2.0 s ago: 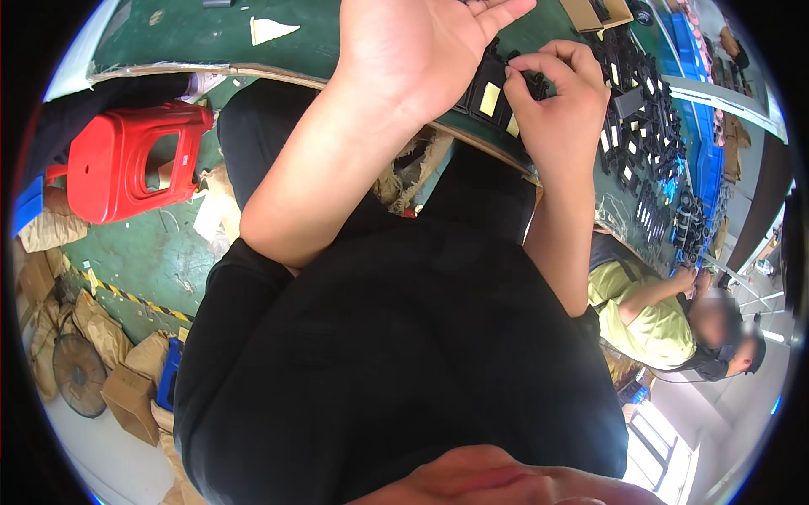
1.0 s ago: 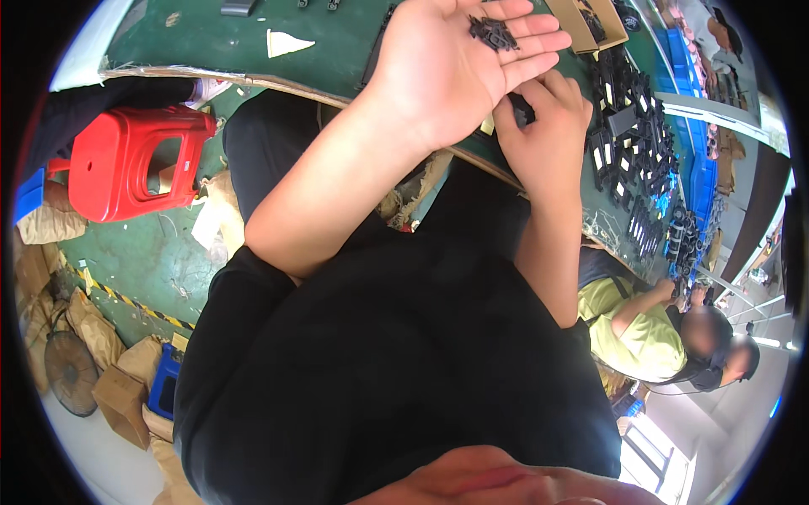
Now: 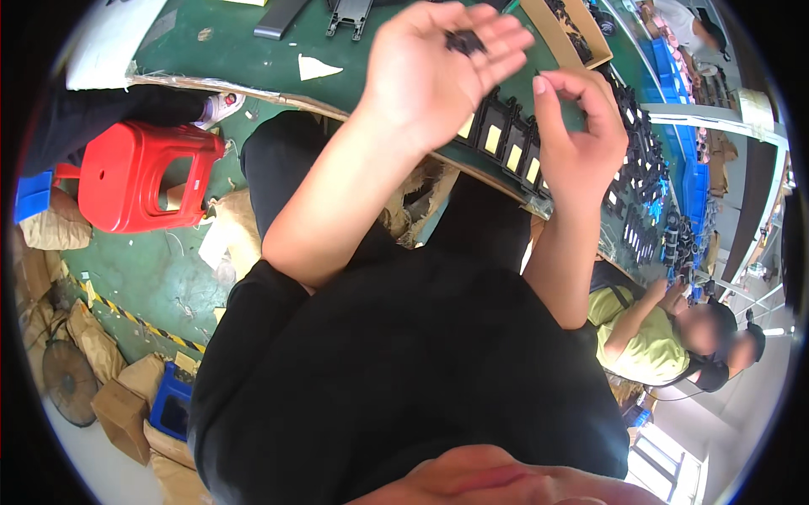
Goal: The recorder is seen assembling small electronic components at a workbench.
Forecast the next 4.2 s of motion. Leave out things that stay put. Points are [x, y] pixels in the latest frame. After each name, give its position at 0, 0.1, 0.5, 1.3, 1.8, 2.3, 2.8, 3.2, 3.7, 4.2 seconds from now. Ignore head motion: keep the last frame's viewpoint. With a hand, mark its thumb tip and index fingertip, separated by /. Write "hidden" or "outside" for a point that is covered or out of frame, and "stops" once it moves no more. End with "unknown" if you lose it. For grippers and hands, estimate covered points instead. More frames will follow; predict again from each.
handful of small black parts: [464, 42] [431, 21] [404, 11] [421, 19] [483, 51] [490, 65] [491, 72] [489, 72] [437, 33] [395, 22]
left hand: [445, 0]/[493, 13] outside outside outside [459, 11]/[513, 25] [486, 25]/[527, 45] [495, 37]/[517, 52] [489, 26]/[524, 45] outside outside
right hand: [537, 85]/[544, 80] [520, 89]/[526, 84] [487, 100]/[485, 92] [483, 105]/[479, 94] [517, 80]/[518, 64] [508, 77]/[518, 62] [532, 72]/[535, 58] [524, 88]/[528, 75] [512, 67]/[521, 51] [456, 76]/[456, 65]

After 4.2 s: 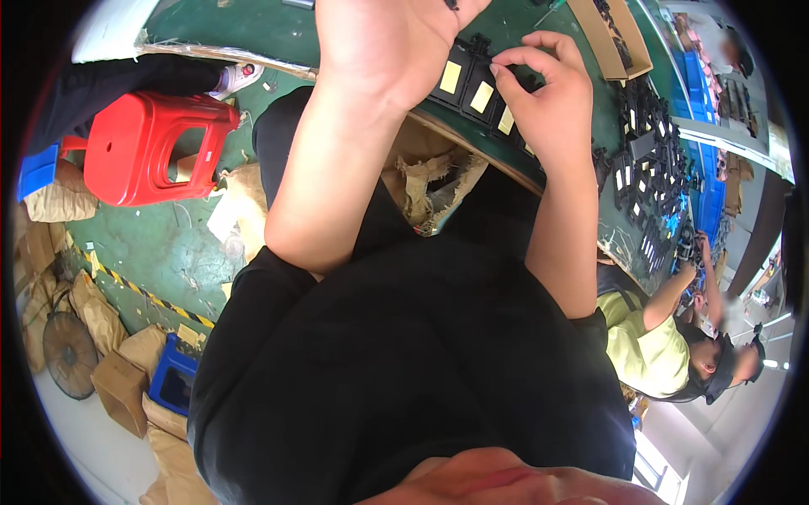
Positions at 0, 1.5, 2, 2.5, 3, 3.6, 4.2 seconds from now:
handful of small black parts: [451, 4] [488, 14] [499, 31] [491, 25] [501, 35] [504, 32] hidden
left hand: outside outside outside/[534, 1] outside/[528, 2] outside/[534, 8] outside/[528, 5] outside
right hand: [501, 68]/[502, 57] [543, 56]/[553, 48] [525, 64]/[533, 60] [508, 78]/[517, 66] [532, 77]/[537, 61] [520, 92]/[512, 76] [493, 53]/[497, 43]

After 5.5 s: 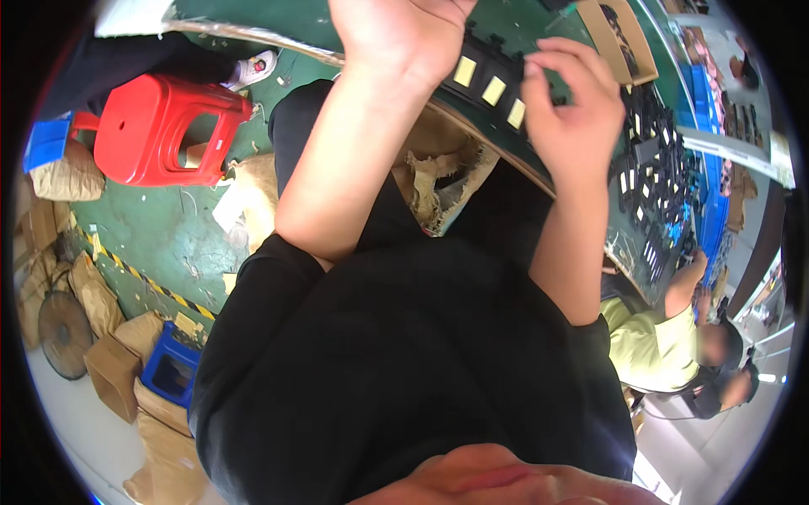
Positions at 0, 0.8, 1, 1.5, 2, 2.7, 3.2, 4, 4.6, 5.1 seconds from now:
green-handled screwdriver: hidden hidden hidden outside [659, 172] [636, 213] [614, 219] [617, 209] stops
black plastic plate with pale label: hidden [616, 204] [616, 204] [616, 204] [616, 204] [597, 189] [598, 210] stops
left hand: outside [638, 7]/[644, 29] outside outside [641, 158]/[633, 148] [588, 182]/[609, 158] [594, 200]/[594, 184] stops
right hand: [536, 69]/[539, 60] [609, 211]/[609, 215] [604, 201]/[604, 206] [607, 203]/[608, 208] [634, 211]/[630, 169] [650, 207]/[634, 184] [606, 202]/[607, 197] [612, 195]/[606, 188] [615, 196]/[606, 189] unknown

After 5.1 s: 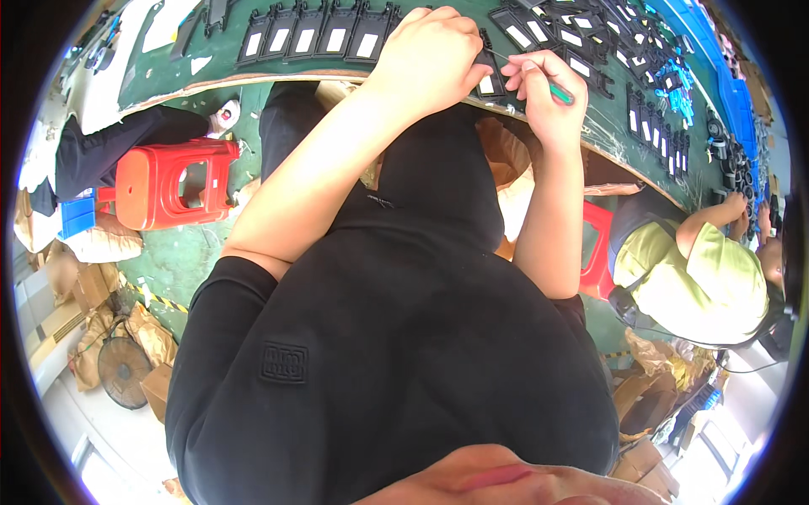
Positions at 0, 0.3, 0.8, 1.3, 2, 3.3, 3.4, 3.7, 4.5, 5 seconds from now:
green-handled screwdriver: [541, 78] [540, 77] [540, 77] [543, 79] hidden [512, 90] [500, 108] [569, 93] [541, 75] [539, 82]
black plastic plate with pale label: [487, 77] [486, 76] [486, 78] [485, 78] [487, 78] [481, 62] [480, 67] [554, 72] hidden hidden
black plastic plate with pale label: hidden hidden hidden hidden hidden [438, 47] [436, 46] [459, 63] [472, 76] [472, 78]
left hand: [483, 71]/[467, 55] [483, 70]/[466, 55] [479, 69]/[465, 54] [480, 66]/[468, 32] [480, 65]/[469, 34] [429, 41]/[448, 7] [433, 38]/[442, 9] [454, 56]/[460, 28] [457, 51]/[454, 50] [458, 55]/[449, 56]

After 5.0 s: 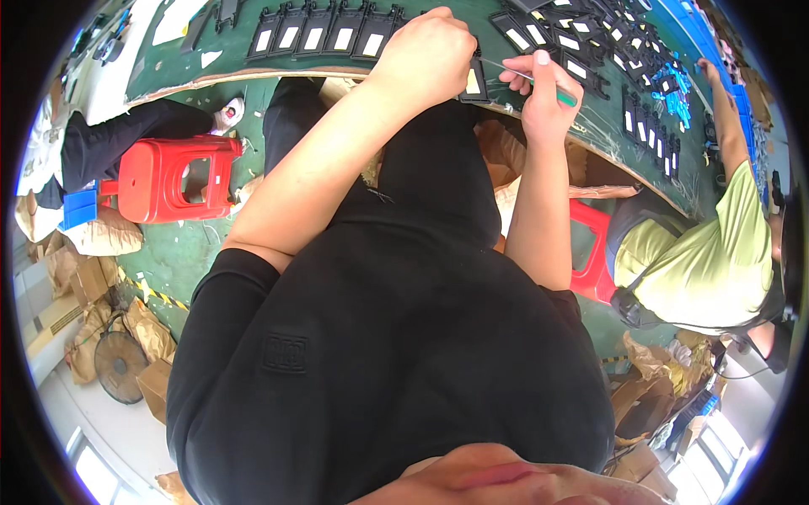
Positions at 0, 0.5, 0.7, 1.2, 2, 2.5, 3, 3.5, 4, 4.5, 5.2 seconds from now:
green-handled screwdriver: [537, 83] [531, 83] [531, 80] [530, 80] [524, 78] [527, 75] [525, 76] [519, 65] [517, 61] [513, 52] [525, 90]
left hand: [460, 56]/[452, 57] [465, 67]/[457, 67] [466, 67]/[458, 66] [466, 67]/[456, 66] [455, 60]/[454, 26] [458, 60]/[461, 23] [461, 61]/[461, 33] [461, 61]/[463, 35] [462, 67]/[469, 31] [459, 62]/[472, 31] [403, 26]/outside
right hand: [535, 54]/[508, 58] [516, 65]/[503, 62] [518, 63]/[504, 61] [517, 62]/[501, 62] [506, 63]/[487, 61] [509, 61]/[490, 59] [507, 60]/[486, 60] [501, 55]/[486, 60] [499, 51]/[484, 58] [498, 43]/[481, 53] [495, 64]/[497, 60]

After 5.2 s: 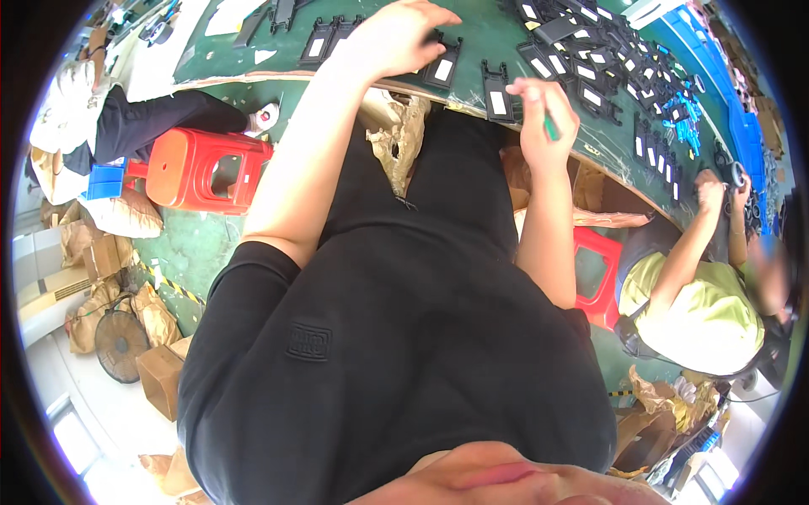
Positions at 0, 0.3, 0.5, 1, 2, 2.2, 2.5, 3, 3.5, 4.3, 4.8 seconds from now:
green-handled screwdriver: [544, 114] [523, 129] [574, 114] [553, 100] [538, 98] [539, 98] [539, 96] [540, 93] [533, 96] [529, 83] [510, 65]
black plastic plate with pale label: [497, 96] [504, 94] [553, 71] hidden hidden hidden hidden hidden hidden hidden hidden
black plastic plate with pale label: [444, 64] [461, 69] [482, 85] [493, 96] [490, 97] [491, 98] [490, 98] [489, 97] [489, 99] [489, 97] [485, 91]
left hand: [440, 49]/[459, 20] [461, 58]/[467, 38] [482, 79]/[482, 58] [489, 90]/[478, 75] [487, 87]/[473, 82] [488, 87]/[473, 81] [487, 88]/[473, 81] [484, 89]/[469, 83] [482, 87]/[470, 25] [481, 85]/[472, 28] [445, 58]/[461, 50]
right hand: [518, 89]/[519, 85] [511, 125]/[507, 114] [557, 93]/[557, 84] [560, 73]/[522, 79] [526, 71]/[509, 78] [529, 70]/[510, 80] unknown

